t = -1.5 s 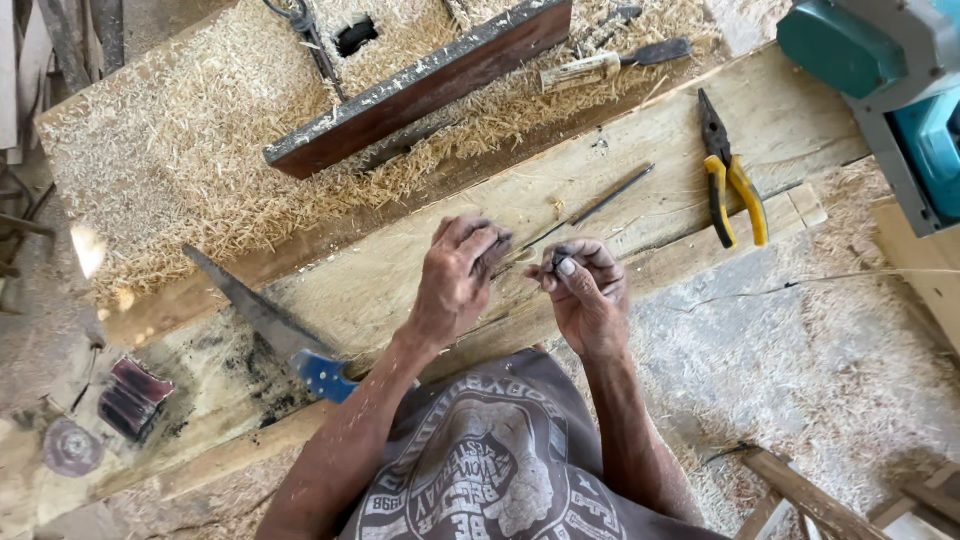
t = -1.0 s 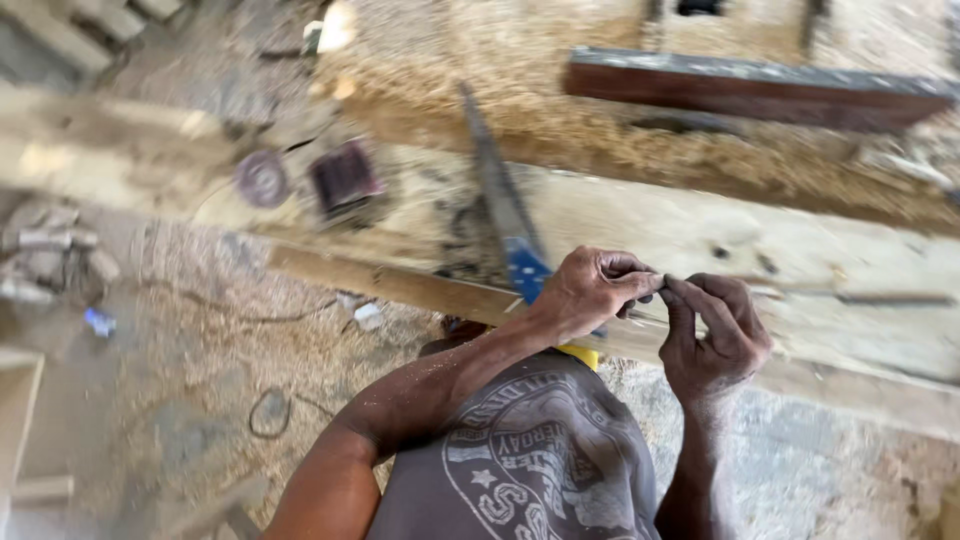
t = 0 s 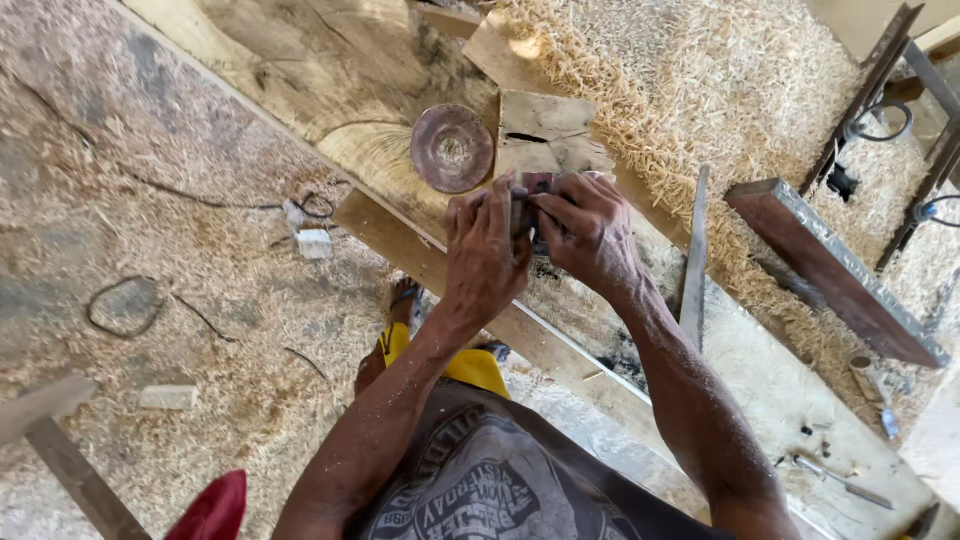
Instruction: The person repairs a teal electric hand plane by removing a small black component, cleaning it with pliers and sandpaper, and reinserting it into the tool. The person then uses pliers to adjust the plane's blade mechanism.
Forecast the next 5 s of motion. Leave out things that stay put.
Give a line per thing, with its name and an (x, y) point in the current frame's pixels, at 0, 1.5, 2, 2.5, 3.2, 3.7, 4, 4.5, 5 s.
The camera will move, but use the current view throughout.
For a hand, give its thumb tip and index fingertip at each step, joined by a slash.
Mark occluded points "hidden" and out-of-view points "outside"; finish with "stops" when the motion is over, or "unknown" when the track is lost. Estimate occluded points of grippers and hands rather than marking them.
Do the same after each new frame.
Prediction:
small black component: hidden hidden hidden hidden (613, 225) (753, 290) (775, 321) (751, 378) (777, 372)
left hand: (525, 233)/(501, 171) (533, 229)/(509, 169) (537, 236)/(517, 169) (533, 226)/(512, 165) (544, 227)/(538, 177) (736, 294)/(781, 279) (755, 323)/(800, 318) (750, 378)/(770, 378) (775, 376)/(776, 375)
right hand: (543, 212)/(540, 200) (557, 201)/(548, 193) (558, 199)/(556, 197) (554, 199)/(551, 192) (619, 228)/(614, 226) (746, 301)/(745, 289) (757, 327)/(755, 316) (744, 381)/(735, 384) (797, 421)/(818, 448)

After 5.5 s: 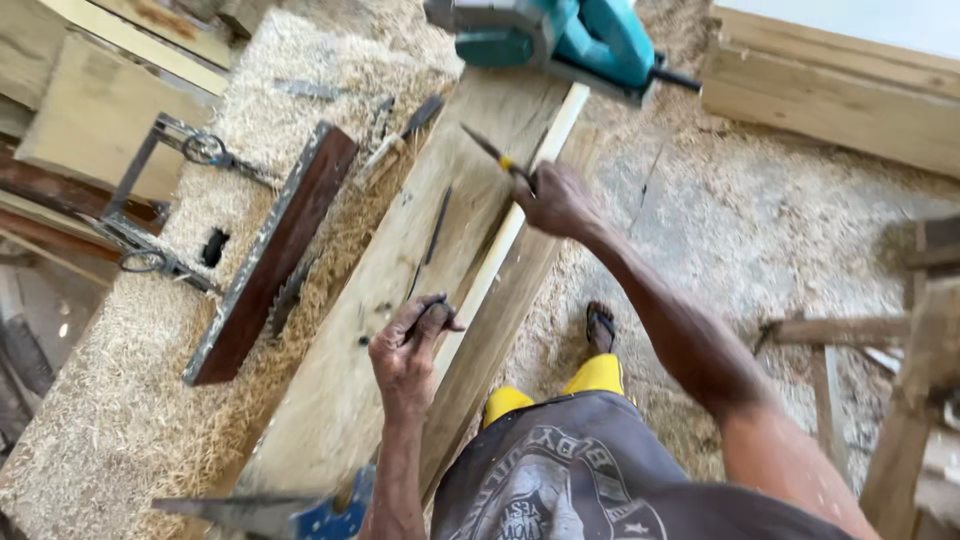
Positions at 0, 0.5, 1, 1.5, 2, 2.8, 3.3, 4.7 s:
small black component: (438, 300) (597, 149) (636, 151) (638, 147) (645, 147) (647, 44) hidden hidden
yellow-handled long-nose pliers: (504, 162) (707, 186) (748, 172) (746, 168) (743, 175) (706, 91) (697, 86) (699, 82)
teal electric hand plane: (547, 36) (547, 36) (547, 36) (547, 36) (547, 36) (547, 99) (564, 86) (605, 66)
left hand: (439, 310)/(441, 297) (596, 157)/(599, 144) (631, 159)/(639, 141) (633, 147)/(650, 134) (638, 149)/(661, 120) (631, 120)/(616, 114) (652, 119)/(626, 117) (647, 156)/(628, 174)
right hand: (516, 182)/(533, 193) (693, 248)/(686, 244) (728, 232)/(708, 207) (733, 222)/(713, 206) (743, 238)/(716, 199) (709, 172)/(696, 136) (701, 162)/(689, 132) (705, 149)/(706, 136)

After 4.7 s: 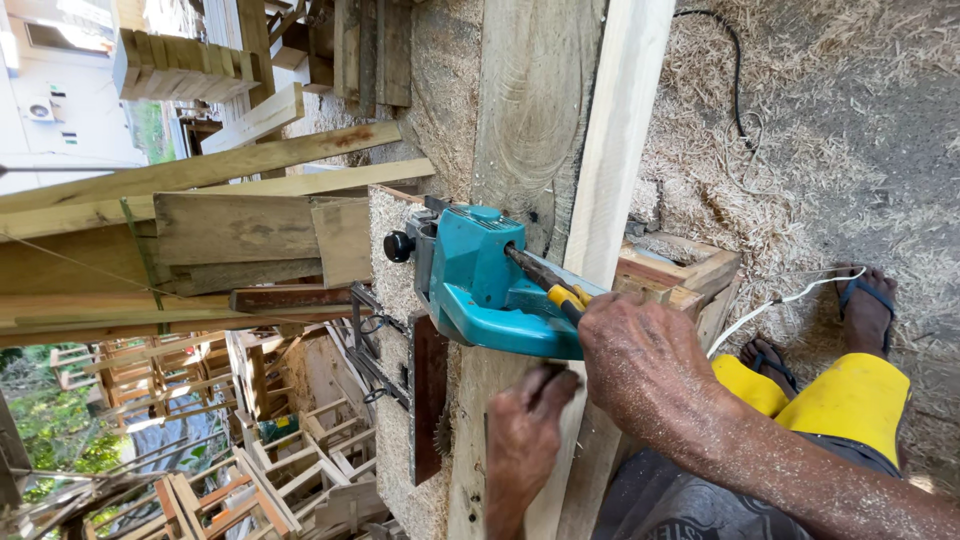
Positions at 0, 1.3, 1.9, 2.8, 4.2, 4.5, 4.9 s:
teal electric hand plane: (487, 285) (511, 292) (509, 291) stops
left hand: (559, 369)/(566, 369) (507, 271)/(512, 227) (503, 274)/(509, 229) (498, 274)/(506, 229) (492, 273)/(502, 227) stops
right hand: (614, 347)/(619, 319) (629, 352)/(623, 335) (636, 361)/(631, 339) (641, 369)/(626, 332) (635, 359)/(624, 302) (633, 353)/(622, 302) (627, 339)/(624, 285)

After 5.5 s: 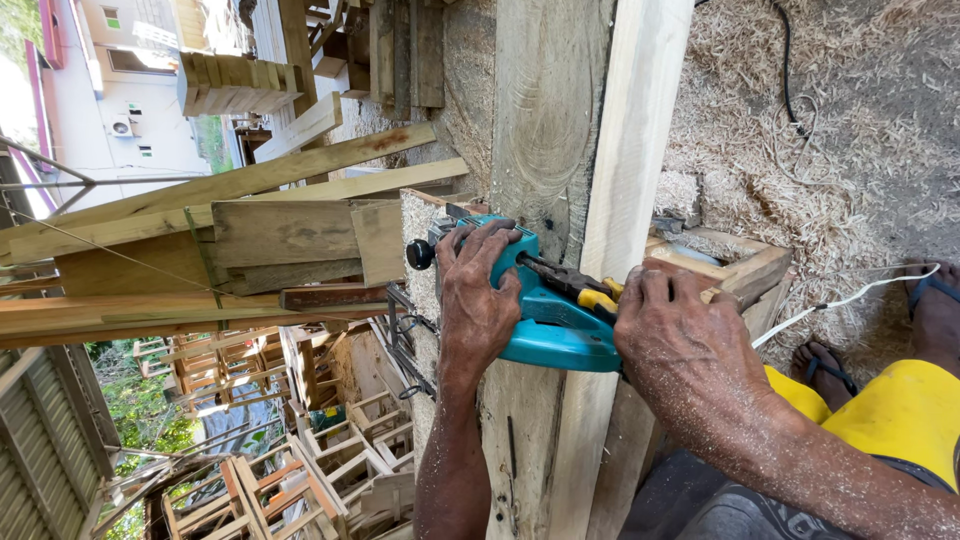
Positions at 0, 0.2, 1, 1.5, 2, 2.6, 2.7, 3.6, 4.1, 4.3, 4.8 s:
yellow-handled long-nose pliers: (591, 294) (592, 295) (588, 295) (584, 296) (597, 307) (617, 298) (622, 292) (639, 245) (594, 199) (582, 181) (578, 179)
teal electric hand plane: (522, 297) (523, 298) (520, 301) (521, 302) (519, 304) (513, 309) (514, 307) (495, 299) (483, 323) (485, 329) (490, 330)
left hand: (509, 278)/(514, 235) (511, 278)/(516, 236) (511, 281)/(515, 240) (512, 284)/(517, 242) (506, 285)/(509, 244) (515, 380)/(511, 345) (504, 371)/(517, 329) (451, 337)/(495, 313) (446, 351)/(487, 331) (452, 359)/(492, 336) (481, 371)/(509, 337)
right hand: (652, 336)/(646, 281) (650, 342)/(645, 280) (651, 342)/(643, 278) (643, 337)/(638, 274) (660, 345)/(657, 302) (664, 345)/(649, 328) (663, 338)/(653, 324) (641, 284)/(665, 315) (613, 250)/(623, 199) (602, 216)/(607, 173) (544, 263)/(546, 223)

